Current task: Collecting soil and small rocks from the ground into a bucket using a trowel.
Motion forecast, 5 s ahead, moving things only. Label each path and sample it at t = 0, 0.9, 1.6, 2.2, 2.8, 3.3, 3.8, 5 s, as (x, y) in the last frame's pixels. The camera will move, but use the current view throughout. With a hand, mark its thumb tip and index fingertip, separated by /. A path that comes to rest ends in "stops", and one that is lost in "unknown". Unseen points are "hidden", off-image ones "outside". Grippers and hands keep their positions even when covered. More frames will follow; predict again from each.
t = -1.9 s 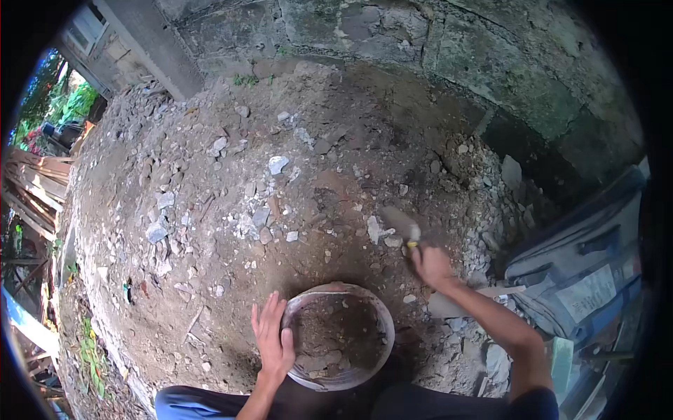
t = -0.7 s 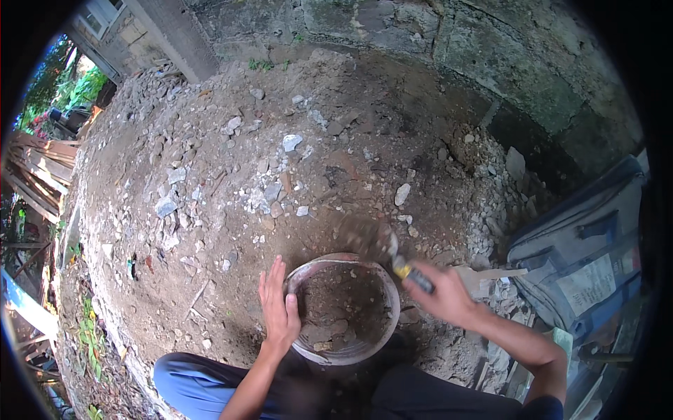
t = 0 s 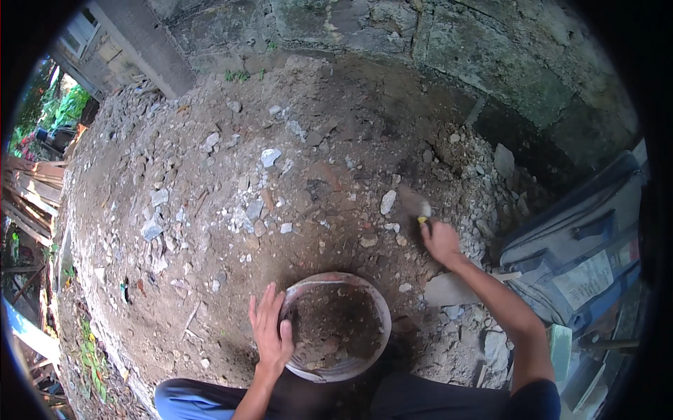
trowel with yellow and black handle: (419, 212) (378, 236) (390, 240) (371, 230) (378, 236) (358, 310) (421, 231) (403, 257)
long flat pale stone: (388, 202) (388, 202) (388, 202) (363, 214) (382, 224) (331, 323) (326, 339) (326, 339)
left hand: (287, 319)/(281, 292) (287, 317)/(282, 293) (285, 318)/(270, 285) (286, 321)/(278, 296) (285, 317)/(278, 292) (269, 320)/(257, 286) (278, 319)/(269, 289) (277, 322)/(270, 295)
right hand: (424, 224)/(431, 225) (397, 249)/(398, 248) (412, 269)/(414, 254) (378, 240)/(382, 239) (395, 248)/(397, 245) (385, 335)/(382, 310) (425, 247)/(433, 244) (419, 268)/(421, 253)

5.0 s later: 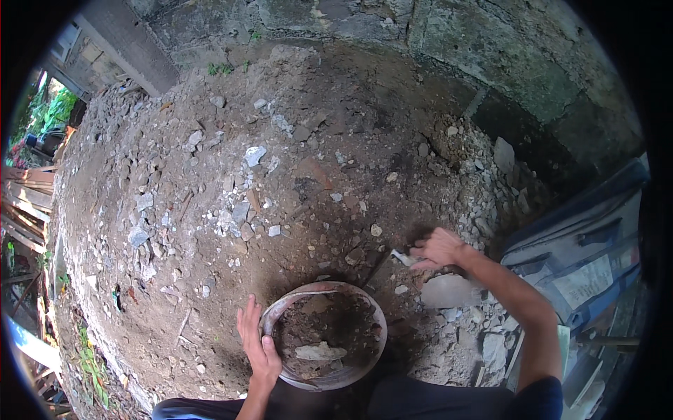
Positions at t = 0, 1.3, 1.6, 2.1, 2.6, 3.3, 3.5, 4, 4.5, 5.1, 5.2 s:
reddish plastic bucket with wire handle: (324, 335) (324, 335) (322, 336) (323, 337) (326, 338) (323, 341) (324, 338) (320, 335) (321, 334) (292, 310) (291, 309)
trowel with yellow and black handle: (397, 256) (352, 243) (386, 201) (365, 218) (376, 224) (373, 272) (396, 252) (398, 260) stops
long flat pale stone: (321, 352) (321, 352) (321, 352) (321, 352) (321, 352) (321, 352) (321, 352) (321, 352) (322, 344) (269, 259) (265, 249)
left hand: (268, 335)/(259, 305) (270, 335)/(259, 304) (268, 336)/(259, 308) (269, 335)/(262, 308) (273, 329)/(270, 302) (266, 331)/(258, 298) (270, 330)/(263, 304) (289, 351)/(262, 328) (287, 348)/(268, 326) (239, 295)/(229, 275) (238, 298)/(230, 277)
right hand: (414, 269)/(417, 252) (363, 257)/(374, 247) (393, 227)/(400, 228) (366, 229)/(371, 239) (393, 234)/(393, 251) (399, 290)/(401, 286) (409, 268)/(413, 262) (367, 320)/(368, 285) (361, 314)/(363, 281) (332, 289)/(328, 258) (327, 287)/(323, 254)

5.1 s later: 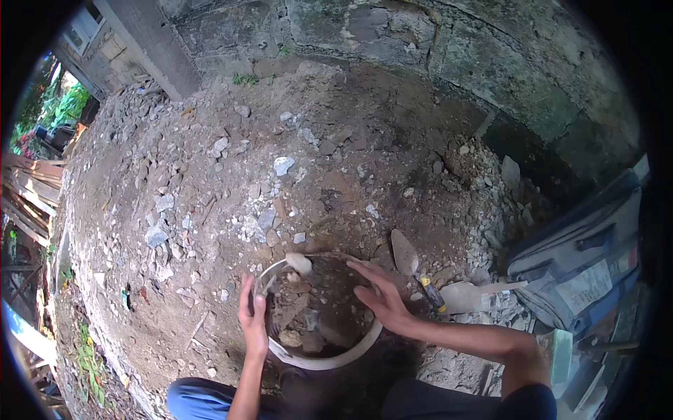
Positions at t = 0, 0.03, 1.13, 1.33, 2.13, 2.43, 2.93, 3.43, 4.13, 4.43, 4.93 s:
reddish plastic bucket with wire handle: (319, 312) (318, 311) (310, 339) (308, 339) (319, 336) (294, 377) hidden hidden hidden hidden hidden
long flat pale stone: (299, 264) (295, 253) (306, 227) (306, 227) (306, 227) (306, 227) hidden hidden hidden hidden hidden
left hand: (266, 297)/(255, 279) (265, 300)/(255, 281) (252, 329)/(255, 317) (241, 331)/(240, 305) (258, 330)/(259, 306) (229, 374)/(230, 348) unknown
right hand: (358, 292)/(355, 264) (354, 289)/(351, 259) (354, 298)/(349, 284) (373, 281)/(366, 265) (368, 309)/(366, 294) (352, 352)/(354, 329) unknown

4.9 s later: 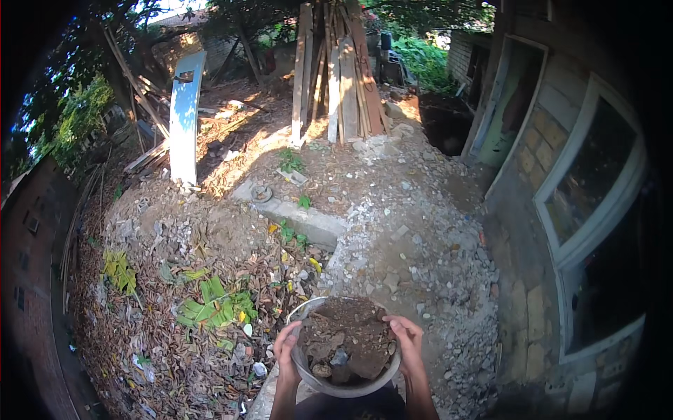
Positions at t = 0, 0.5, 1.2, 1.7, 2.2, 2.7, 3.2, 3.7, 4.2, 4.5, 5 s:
reddish plastic bucket with wire handle: (345, 346) (348, 229) (299, 145) (265, 130) (232, 126) (199, 132) (167, 142) (133, 151) (119, 153) stops
left hand: (293, 337)/(300, 324) (306, 235)/(308, 231) (273, 151)/(275, 152) (246, 141)/(246, 142) (217, 136)/(218, 138) (189, 142)/(189, 144) (157, 153)/(158, 155) (122, 161)/(124, 162) (108, 161)/(111, 161) stops
right hand: (392, 321)/(385, 319) (372, 202)/(368, 204) (312, 126)/(309, 131) (270, 116)/(267, 122) (237, 114)/(235, 119) (200, 122)/(199, 127) (166, 133)/(167, 139) (137, 142)/(138, 147) (125, 145)/(125, 149) stops

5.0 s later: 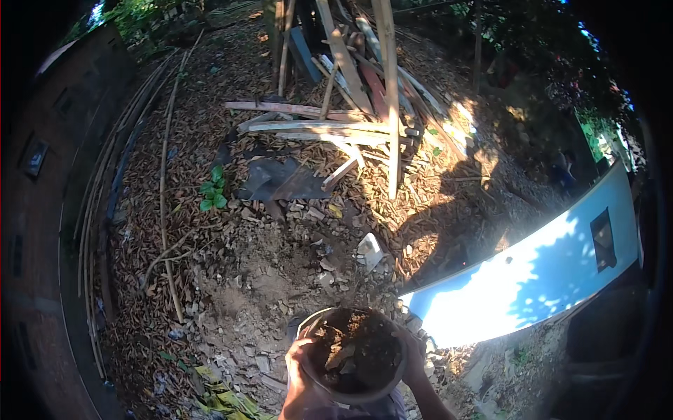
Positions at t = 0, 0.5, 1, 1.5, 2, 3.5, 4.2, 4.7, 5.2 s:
reddish plastic bucket with wire handle: (352, 354) (326, 306) (332, 296) (330, 293) (351, 286) (352, 278) (350, 279) (351, 271) (353, 265)
left hand: (295, 353)/(314, 342) (291, 295)/(302, 294) (305, 276)/(314, 277) (330, 285)/(320, 268) (339, 292)/(338, 275) (348, 283)/(339, 270) (345, 280)/(339, 270) (342, 279)/(333, 263) (340, 287)/(326, 258)
right hand: (403, 335)/(392, 335) (366, 302)/(357, 299) (363, 289)/(354, 288) (340, 294)/(349, 284) (358, 283)/(372, 275) (354, 284)/(370, 284) (352, 289)/(369, 285) (352, 284)/(371, 276) (382, 276)/(377, 270)

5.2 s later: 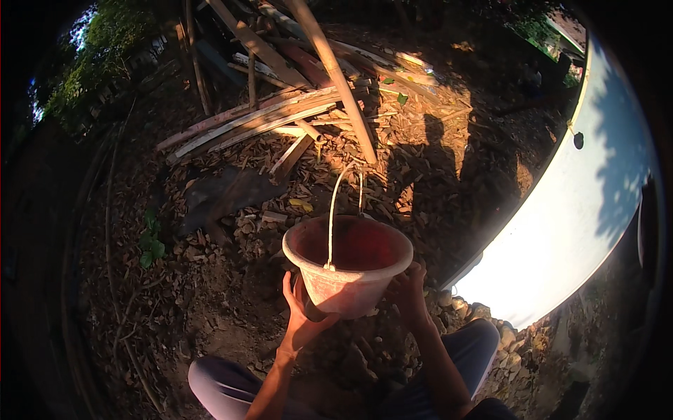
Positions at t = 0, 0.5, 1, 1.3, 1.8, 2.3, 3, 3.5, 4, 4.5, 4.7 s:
reddish plastic bucket with wire handle: (347, 265) (343, 275) (328, 252) (338, 157) hidden hidden hidden hidden hidden hidden hidden
left hand: (339, 315)/(290, 270) (281, 287)/(286, 273) (259, 282)/(250, 258) (132, 193)/(170, 174) unknown
right hand: (413, 263)/(398, 256) (389, 290)/(403, 257) (431, 243)/(407, 234) (540, 182)/(490, 182) unknown

